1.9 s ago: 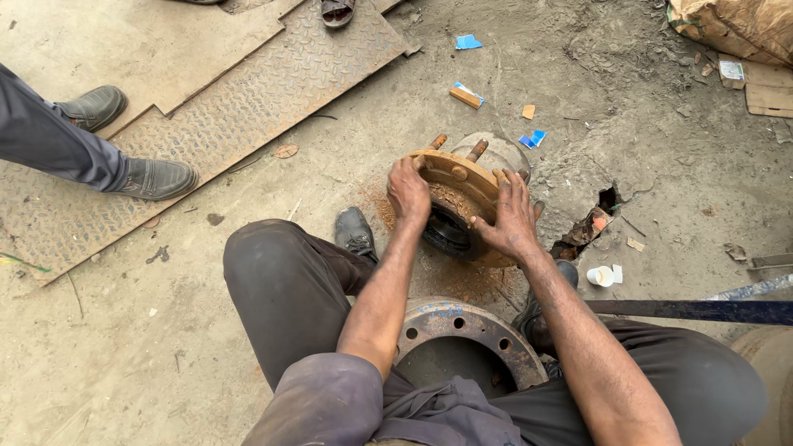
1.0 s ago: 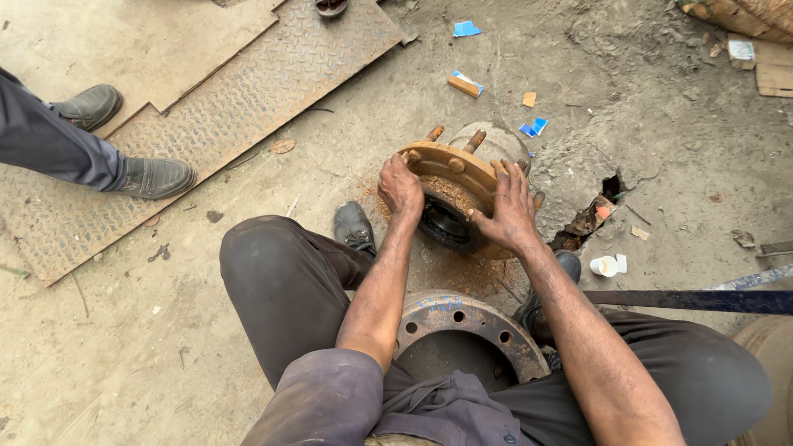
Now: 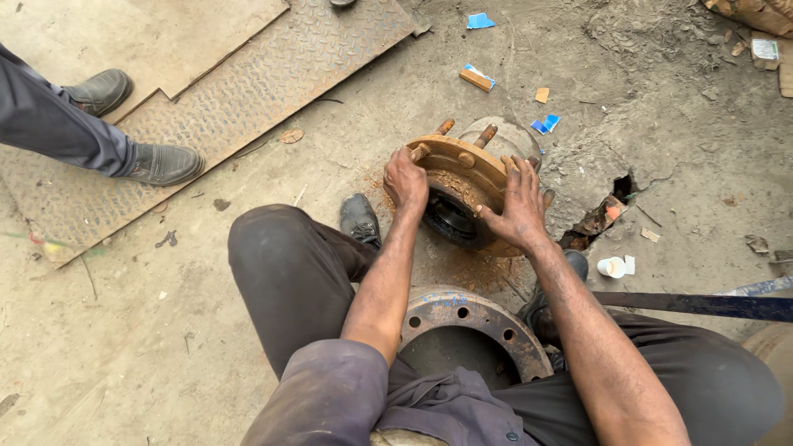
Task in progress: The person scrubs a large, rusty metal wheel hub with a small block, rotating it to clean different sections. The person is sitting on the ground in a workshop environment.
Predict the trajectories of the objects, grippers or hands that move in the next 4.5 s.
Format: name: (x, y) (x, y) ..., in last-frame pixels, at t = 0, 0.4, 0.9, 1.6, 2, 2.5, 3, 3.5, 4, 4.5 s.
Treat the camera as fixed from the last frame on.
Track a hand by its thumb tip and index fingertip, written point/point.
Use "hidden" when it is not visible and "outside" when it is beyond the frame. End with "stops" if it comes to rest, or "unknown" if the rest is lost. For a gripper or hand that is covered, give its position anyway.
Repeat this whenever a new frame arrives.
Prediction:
left hand: (406, 159)/(413, 158) (410, 162)/(410, 158) (410, 159)/(411, 161) (419, 164)/(421, 169) (419, 157)/(420, 163) (427, 168)/(423, 164) (423, 170)/(422, 169) (413, 169)/(415, 170) (407, 167)/(412, 171) (416, 163)/(420, 177)

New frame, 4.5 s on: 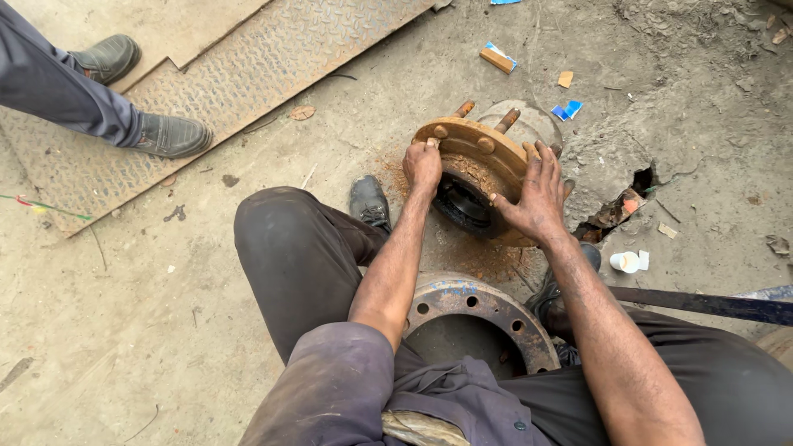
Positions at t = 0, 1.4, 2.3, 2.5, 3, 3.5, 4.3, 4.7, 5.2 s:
small tan scrubbing block: (431, 142) (418, 145) (421, 145) (411, 147) (410, 146) (408, 139) (410, 140) (417, 141) (429, 144)
left hand: (430, 143)/(433, 157) (418, 145)/(419, 149) (419, 150)/(422, 154) (409, 152)/(413, 155) (403, 151)/(400, 149) (405, 141)/(402, 145) (405, 141)/(406, 146) (412, 143)/(416, 147) (424, 147)/(426, 152)

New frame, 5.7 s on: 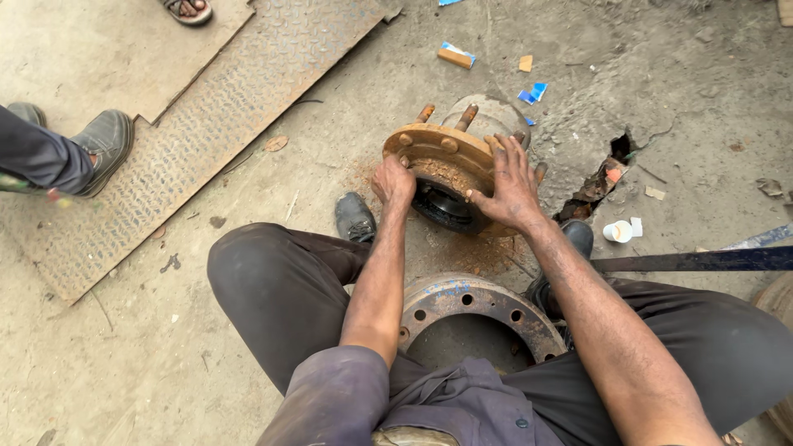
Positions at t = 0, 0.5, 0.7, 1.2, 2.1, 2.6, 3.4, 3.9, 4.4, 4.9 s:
rusty metal wheel hub: (460, 165) (457, 166) (458, 165) (461, 167) (463, 166) (462, 166) (472, 172) stops
small tan scrubbing block: (403, 160) (407, 158) (389, 161) (393, 157) (391, 160) (399, 157) (417, 164) (427, 168) (416, 169) (406, 171)
left hand: (404, 168)/(404, 161) (407, 165)/(409, 165) (389, 168)/(391, 167) (392, 161)/(396, 161) (392, 164)/(391, 165) (396, 161)/(397, 159) (417, 167)/(416, 169) (428, 173)/(428, 178) (469, 210)/(479, 193) (405, 174)/(407, 180)
right hand: (472, 197)/(491, 139) (470, 198)/(491, 141) (470, 198)/(493, 142) (476, 196)/(494, 140) (476, 196)/(492, 142) (478, 195)/(493, 141) (487, 188)/(497, 150) (482, 188)/(494, 152) (494, 172)/(493, 153) (491, 172)/(491, 152)

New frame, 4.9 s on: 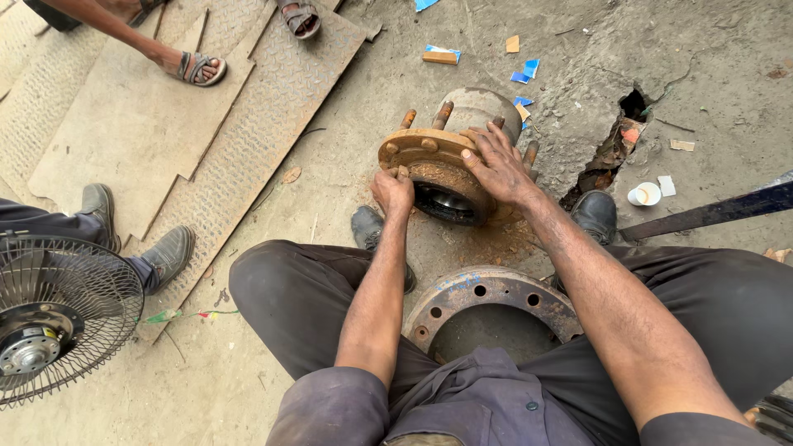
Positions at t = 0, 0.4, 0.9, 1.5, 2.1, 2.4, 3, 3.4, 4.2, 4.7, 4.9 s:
small tan scrubbing block: (401, 172) (429, 171) (436, 174) (426, 166) (429, 169) (430, 171) (457, 175) (413, 164) (416, 162) (461, 172) (416, 160)
left hand: (401, 176)/(404, 181) (431, 178)/(434, 174) (437, 180)/(443, 172) (429, 172)/(426, 165) (469, 197)/(473, 181) (431, 177)/(433, 174) (460, 191)/(458, 174) (419, 170)/(420, 169) (419, 169)/(422, 165) (462, 182)/(461, 172) (418, 165)/(421, 165)
right hand: (466, 155)/(469, 134) (465, 154)/(472, 133) (465, 152)/(471, 132) (466, 149)/(470, 130) (469, 147)/(471, 130) (469, 150)/(472, 133) (470, 148)/(469, 134) (481, 145)/(477, 131) stops

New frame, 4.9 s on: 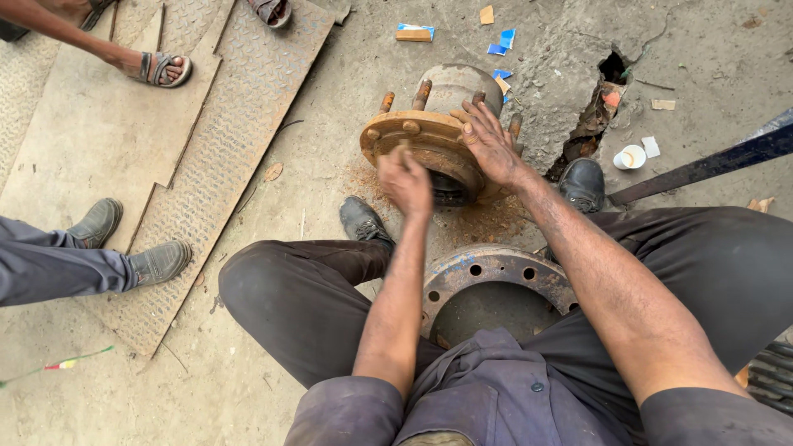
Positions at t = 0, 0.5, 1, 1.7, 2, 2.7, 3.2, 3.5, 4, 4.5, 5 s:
small tan scrubbing block: (403, 147) (446, 158) (450, 157) (412, 142) (412, 144) (422, 142) (418, 143) (437, 146) (430, 147) hidden hidden
left hand: (406, 153)/(409, 152) (446, 169)/(448, 155) (446, 176)/(451, 156) (407, 153)/(412, 148) (411, 163)/(410, 146) (422, 151)/(421, 141) (422, 150)/(421, 143) (439, 157)/(433, 151) (434, 156)/(432, 152) (432, 161)/(429, 149) (429, 171)/(426, 156)
right hand: (467, 128)/(464, 108) (464, 132)/(460, 110) (463, 131)/(460, 110) (467, 162)/(463, 147) (464, 165)/(463, 151) (473, 178)/(472, 174) (449, 187)/(447, 188) (452, 187)/(447, 194) (450, 192)/(442, 201) (449, 188)/(443, 197) (444, 195)/(436, 200)

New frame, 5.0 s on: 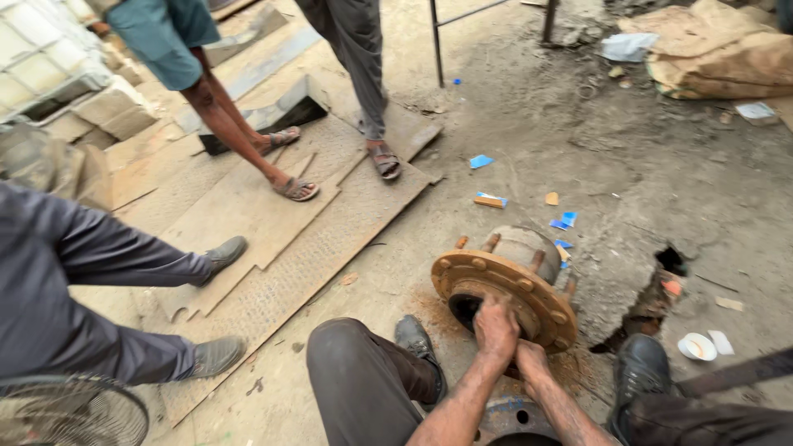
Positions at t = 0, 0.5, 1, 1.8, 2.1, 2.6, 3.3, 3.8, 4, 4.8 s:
rusty metal wheel hub: (506, 291) (514, 289) (532, 297) (531, 301) (531, 297) (527, 296) (534, 293) (529, 293) (531, 295) (538, 294)
small tan scrubbing block: hidden hidden (526, 316) (535, 327) (513, 306) (527, 316) (529, 330) (538, 330) (540, 333) (513, 311)
left hand: (509, 310)/(509, 297) (514, 317)/(516, 301) (526, 325)/(528, 315) (533, 340)/(534, 327) (516, 315)/(520, 307) (528, 330)/(528, 316) (530, 329)/(524, 328) (508, 286)/(506, 279) (525, 282)/(520, 253) (530, 286)/(521, 267)
right hand: (512, 341)/(502, 344) (513, 349)/(504, 354) (521, 364)/(509, 368) (519, 371)/(510, 376) (520, 366)/(509, 368) (521, 368)/(512, 369) (525, 349)/(529, 336) (540, 339)/(545, 340) (538, 341)/(543, 343) (516, 320)/(517, 326)

